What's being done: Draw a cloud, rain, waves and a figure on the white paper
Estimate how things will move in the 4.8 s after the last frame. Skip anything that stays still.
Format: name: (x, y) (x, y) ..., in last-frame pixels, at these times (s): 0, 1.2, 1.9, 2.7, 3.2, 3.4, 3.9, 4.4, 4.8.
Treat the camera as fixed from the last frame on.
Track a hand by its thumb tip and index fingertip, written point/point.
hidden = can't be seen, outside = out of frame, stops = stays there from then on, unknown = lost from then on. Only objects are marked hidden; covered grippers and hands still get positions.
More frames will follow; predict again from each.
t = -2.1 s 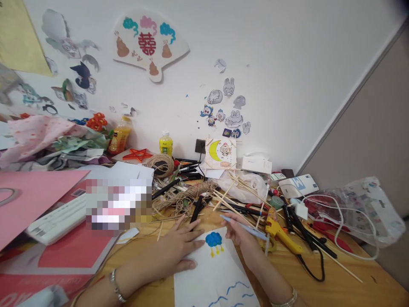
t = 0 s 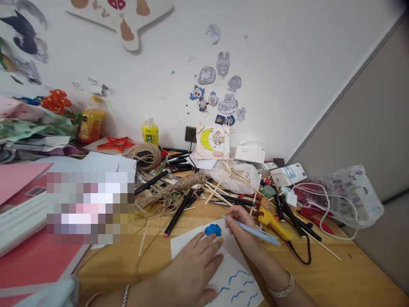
white paper with cloud and waves drawing: (219, 269) (216, 287) stops
light blue pen: (252, 230) (244, 249) stops
right hand: (226, 217)/(225, 217) (215, 244)/(225, 261) (217, 241)/(226, 261) (218, 242)/(226, 260) (217, 244)/(223, 261) (217, 244)/(224, 262) (217, 244)/(225, 262) (220, 242)/(226, 259) (222, 242)/(227, 258)

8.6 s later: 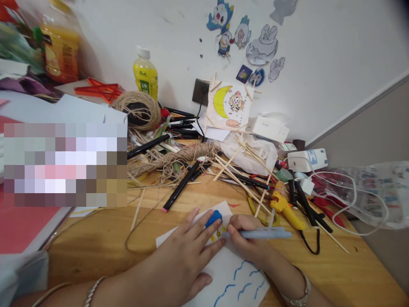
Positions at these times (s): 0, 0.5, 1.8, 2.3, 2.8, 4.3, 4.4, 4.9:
light blue pen: (258, 234) (260, 231) (258, 230) (258, 230) (257, 231) (271, 253) (273, 261) (278, 270)
right hand: (228, 223)/(234, 241) (231, 219)/(234, 235) (230, 217)/(234, 235) (230, 219)/(234, 236) (230, 219)/(235, 237) (241, 257)/(221, 238) (238, 260)/(222, 242) (242, 263)/(227, 254)

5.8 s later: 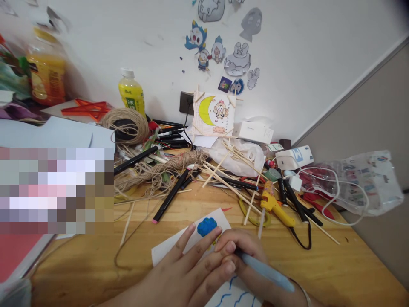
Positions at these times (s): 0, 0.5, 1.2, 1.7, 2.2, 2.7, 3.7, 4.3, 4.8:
white paper with cloud and waves drawing: (212, 275) (212, 275) (212, 268) stops
light blue pen: (259, 267) (260, 268) (276, 220) (251, 228) (246, 231) stops
left hand: (210, 275)/(231, 266) (210, 275)/(231, 266) (201, 280)/(221, 246) (197, 277)/(219, 242) (196, 278)/(219, 241) (195, 278)/(218, 240) (197, 282)/(218, 242) stops
right hand: (228, 262)/(215, 256) (224, 258)/(215, 258) (267, 216)/(236, 215) (216, 226)/(227, 238) (214, 226)/(226, 242) (214, 226)/(227, 242) (217, 222)/(227, 239) stops

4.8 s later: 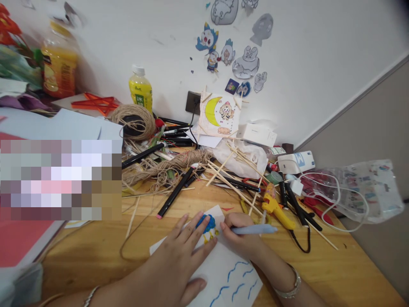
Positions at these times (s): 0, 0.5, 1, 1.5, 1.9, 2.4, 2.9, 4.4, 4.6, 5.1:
light blue pen: (249, 229) (248, 233) (247, 233) (249, 231) (248, 232) (248, 231) (251, 227) (246, 240) stops
left hand: (198, 278)/(220, 240) (198, 277)/(220, 238) (198, 279)/(220, 239) (199, 279)/(220, 240) (198, 278)/(220, 240) (198, 278)/(220, 240) (197, 277)/(220, 237) (212, 264)/(211, 238) stops
right hand: (219, 220)/(228, 238) (218, 224)/(228, 241) (217, 224)/(228, 242) (218, 223)/(229, 241) (219, 222)/(230, 239) (220, 221)/(229, 239) (221, 221)/(231, 236) (217, 229)/(227, 248) stops

